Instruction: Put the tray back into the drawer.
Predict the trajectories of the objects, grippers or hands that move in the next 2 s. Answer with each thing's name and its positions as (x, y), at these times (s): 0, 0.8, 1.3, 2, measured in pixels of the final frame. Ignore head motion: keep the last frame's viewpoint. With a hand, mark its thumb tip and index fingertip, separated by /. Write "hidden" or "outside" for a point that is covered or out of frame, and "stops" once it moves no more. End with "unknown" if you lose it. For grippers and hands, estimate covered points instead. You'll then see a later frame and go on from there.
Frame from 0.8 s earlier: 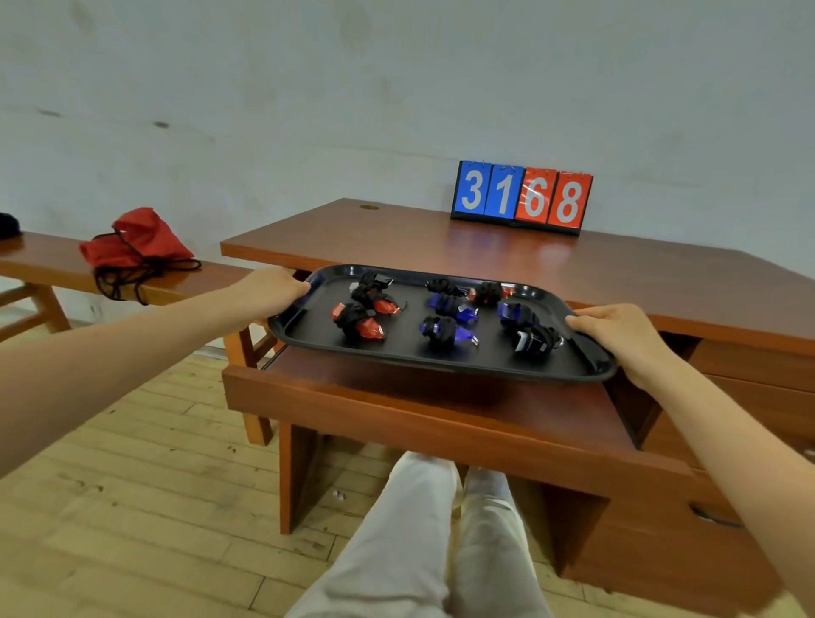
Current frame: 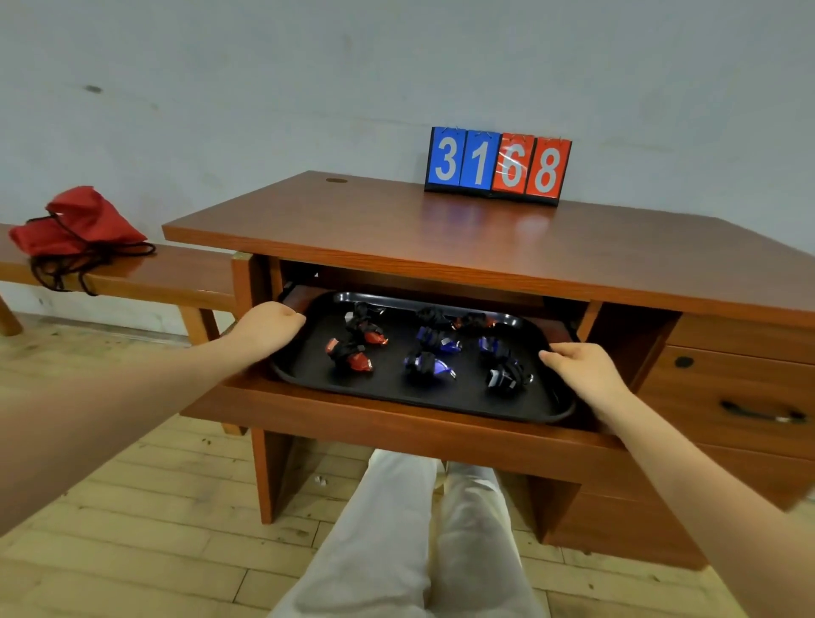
black plastic tray with whistles: (424, 357) (419, 356) (416, 354) (425, 309)
wide wooden desk drawer: (414, 414) (414, 414) (410, 422) (418, 356)
left hand: (301, 314)/(302, 333) (293, 316)/(294, 318) (298, 393)/(294, 369) (334, 330)/(319, 351)
right hand: (543, 352)/(536, 351) (556, 343)/(553, 328) (497, 423)/(503, 408) (492, 349)/(507, 375)

